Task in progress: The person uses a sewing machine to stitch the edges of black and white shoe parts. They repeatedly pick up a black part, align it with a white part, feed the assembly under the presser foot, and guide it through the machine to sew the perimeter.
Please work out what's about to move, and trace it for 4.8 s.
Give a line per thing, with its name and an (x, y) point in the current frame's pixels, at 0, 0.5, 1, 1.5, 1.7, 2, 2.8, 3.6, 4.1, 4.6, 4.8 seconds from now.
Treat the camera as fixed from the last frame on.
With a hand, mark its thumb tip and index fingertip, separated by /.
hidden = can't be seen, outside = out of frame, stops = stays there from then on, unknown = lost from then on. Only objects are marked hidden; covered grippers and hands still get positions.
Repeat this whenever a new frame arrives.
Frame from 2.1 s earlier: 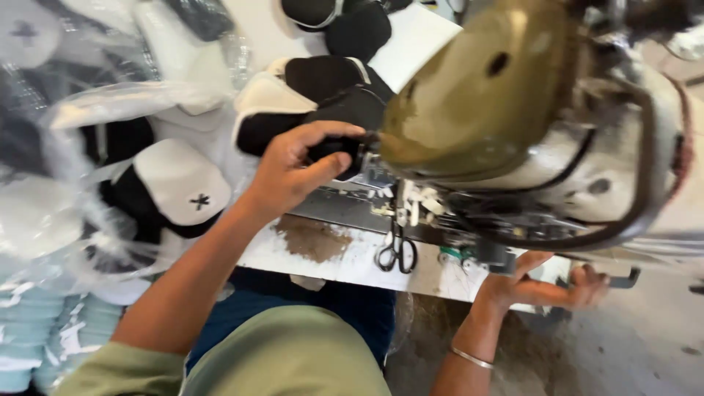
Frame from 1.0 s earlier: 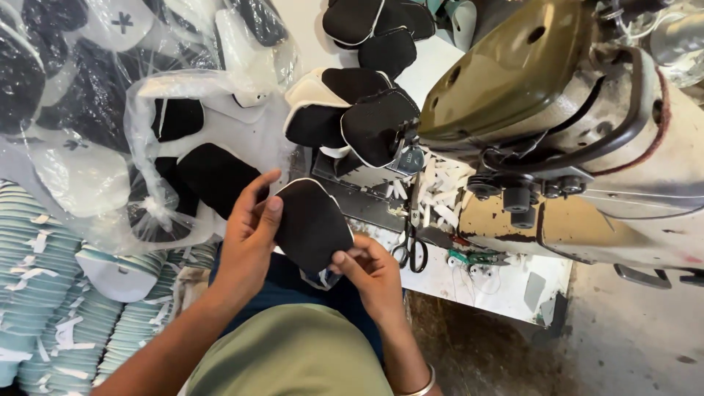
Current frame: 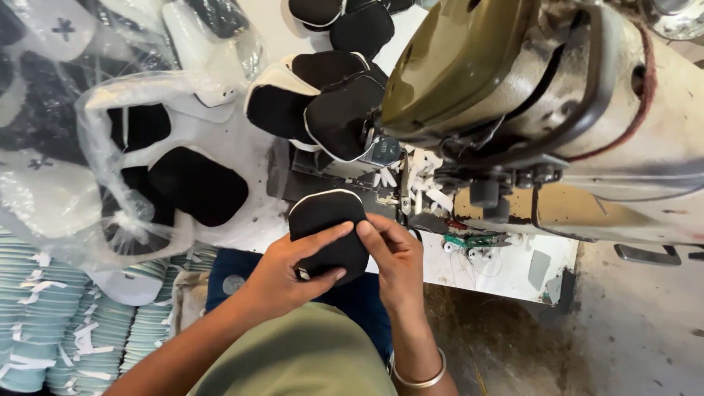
black and white shoe tongue: (328, 235) (344, 159) (348, 134) (345, 110) (327, 120) (336, 125) (345, 141) (351, 112) (345, 108) stops
black and white shoe tongue: (198, 185) (198, 185) (198, 185) (198, 185) (198, 185) (198, 185) (198, 185) (198, 185) (216, 172) (285, 234) (299, 225)
left hand: (339, 275)/(348, 225) (355, 203)/(357, 146) (346, 178)/(365, 124) (348, 154)/(367, 101) (351, 167)/(341, 122) (324, 144)/(315, 116) (355, 190)/(352, 159) (322, 162)/(319, 129) (230, 206)/(165, 152) (263, 229)/(243, 171) (267, 234)/(259, 194)
right hand: (364, 228)/(358, 214) (377, 166)/(400, 176) (366, 182)/(388, 188) (373, 161)/(392, 183) (374, 165)/(394, 181) (374, 165)/(399, 183) (382, 163)/(400, 182) (579, 240)/(618, 259) (351, 230)/(366, 216) (311, 262)/(319, 226) (321, 248)/(326, 231)

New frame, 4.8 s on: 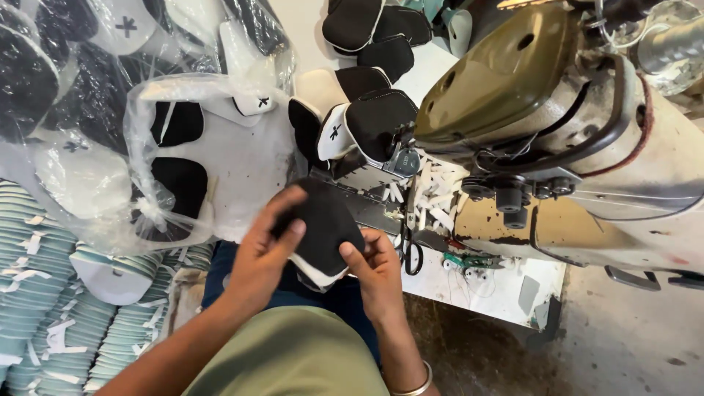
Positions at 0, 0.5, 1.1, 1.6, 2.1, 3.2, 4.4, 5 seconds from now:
black and white shoe tongue: (322, 229) (309, 223) (309, 230) (315, 241) (320, 238) (324, 242) (321, 252) (349, 225)
left hand: (302, 231)/(297, 196) (304, 267)/(317, 224) (302, 260)/(320, 240) (305, 269)/(324, 249) (306, 267)/(330, 239) (305, 274)/(331, 247) (330, 279)/(347, 262) (373, 257)/(375, 207)
right hand: (346, 249)/(349, 235) (355, 250)/(351, 241) (339, 269)/(351, 272) (344, 272)/(354, 281) (346, 270)/(342, 270) (337, 294)/(338, 277) (347, 294)/(357, 256) (382, 211)/(380, 202)

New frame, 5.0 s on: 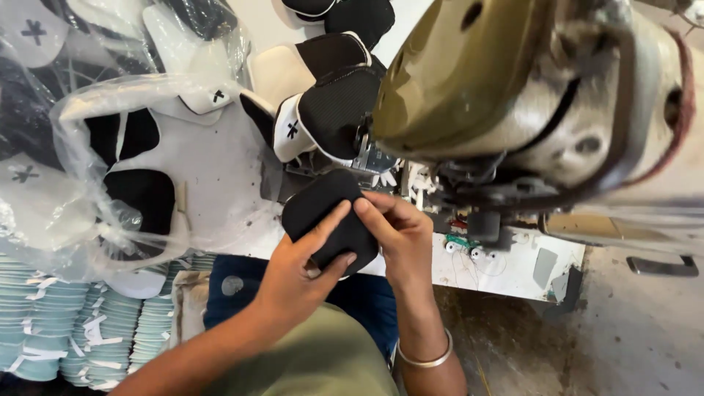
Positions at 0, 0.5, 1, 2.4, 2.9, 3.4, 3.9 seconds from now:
black and white shoe tongue: (330, 222) (338, 172) (341, 149) (326, 164) (327, 122) (353, 113) (352, 100)
left hand: (354, 263)/(350, 207) (349, 214)/(358, 150) (335, 192)/(361, 127) (346, 209)/(345, 182) (352, 171)/(351, 133) (296, 168)/(302, 139) (165, 139)/(118, 87)
right hand: (364, 206)/(362, 194) (366, 203)/(389, 197) (361, 197)/(379, 202) (370, 181)/(394, 194) (457, 209)/(492, 203) (601, 247)/(637, 263) (387, 231)/(399, 231)

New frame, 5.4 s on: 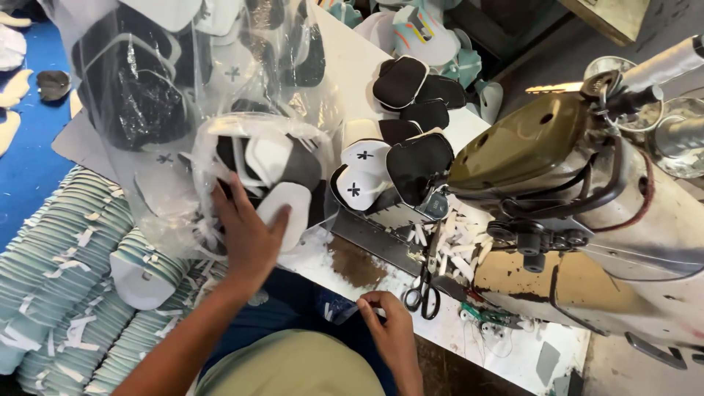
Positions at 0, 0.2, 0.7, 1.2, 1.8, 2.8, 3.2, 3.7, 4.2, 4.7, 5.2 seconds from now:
black and white shoe tongue: (284, 213) (284, 216) (348, 286) (354, 264) (394, 262) (407, 209) (416, 190) (393, 192) (389, 215) (418, 192) (417, 173)
left hand: (288, 210)/(234, 176) (292, 239)/(247, 204) (324, 290)/(355, 287) (356, 286)/(354, 248) (399, 299)/(415, 257) (404, 241)/(428, 201) (412, 222)/(441, 183) (405, 228)/(400, 192) (383, 260)/(386, 235) (421, 237)/(423, 209) (393, 209)/(387, 176)
right hand: (362, 300)/(366, 299) (358, 301)/(363, 299) (372, 299)/(374, 276) (368, 309)/(375, 285) (422, 264)/(421, 257) (417, 247)/(434, 252) (422, 233)/(439, 247) (428, 232)/(444, 247) (422, 236)/(438, 250) (445, 263)/(472, 269) (596, 341)/(617, 360)

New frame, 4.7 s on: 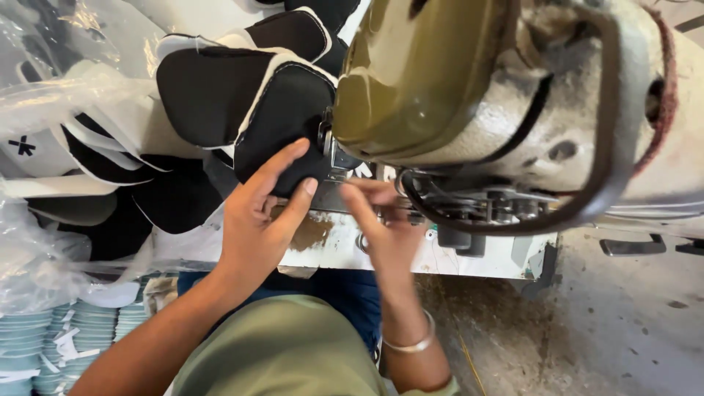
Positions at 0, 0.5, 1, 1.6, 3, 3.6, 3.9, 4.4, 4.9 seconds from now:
black and white shoe tongue: (211, 95) (211, 95) (210, 31) hidden hidden hidden hidden hidden hidden
black and white shoe tongue: (285, 126) (283, 97) stops
black and white shoe tongue: hidden hidden hidden (76, 143) (232, 256) (233, 251) (237, 267) stops
left hand: (312, 188)/(304, 148) (270, 158)/(240, 115) (269, 90)/(273, 70) (88, 188)/(71, 177) (235, 293)/(250, 254) (243, 298)/(261, 257) (238, 326)/(258, 269) (242, 297)/(263, 259) (256, 297)/(263, 281)
right hand: (365, 199)/(399, 196) (562, 230)/(588, 243) (449, 219)/(472, 223) (295, 267)/(306, 253) (277, 292)/(284, 268) (264, 319)/(262, 302) (276, 302)/(275, 289) (273, 314)/(262, 311) (259, 339)/(258, 328)

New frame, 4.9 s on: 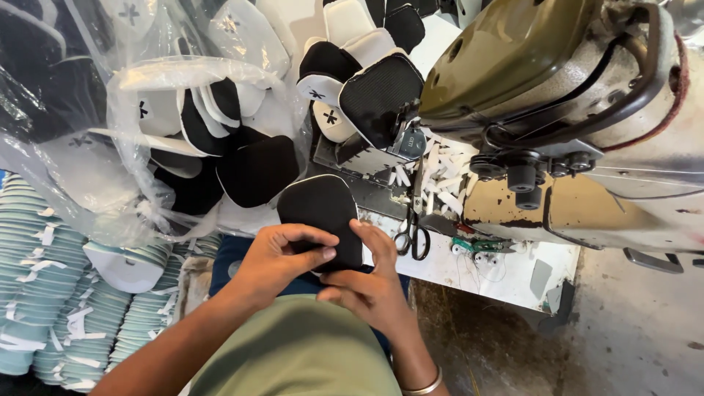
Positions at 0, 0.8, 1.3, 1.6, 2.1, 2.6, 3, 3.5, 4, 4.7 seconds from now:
black and white shoe tongue: (320, 221) (353, 223) (366, 170) (361, 156) (367, 131) (360, 103) (345, 127) (356, 155) (368, 126) (388, 93)
left hand: (327, 255)/(333, 244) (362, 259)/(377, 222) (386, 210)/(383, 152) (369, 198)/(382, 145) (369, 170)/(389, 115) (376, 149)/(381, 91) (343, 149)/(332, 121) (364, 198)/(364, 177) (381, 178)/(380, 145) (373, 136)/(371, 94)
right hand: (327, 289)/(332, 275) (387, 224)/(384, 209) (397, 169)/(418, 181) (384, 191)/(405, 192) (385, 182)/(406, 188) (397, 158)/(414, 176) (390, 163)/(412, 178) (403, 162)/(419, 181) (404, 172)/(422, 185) (534, 194)/(557, 198)

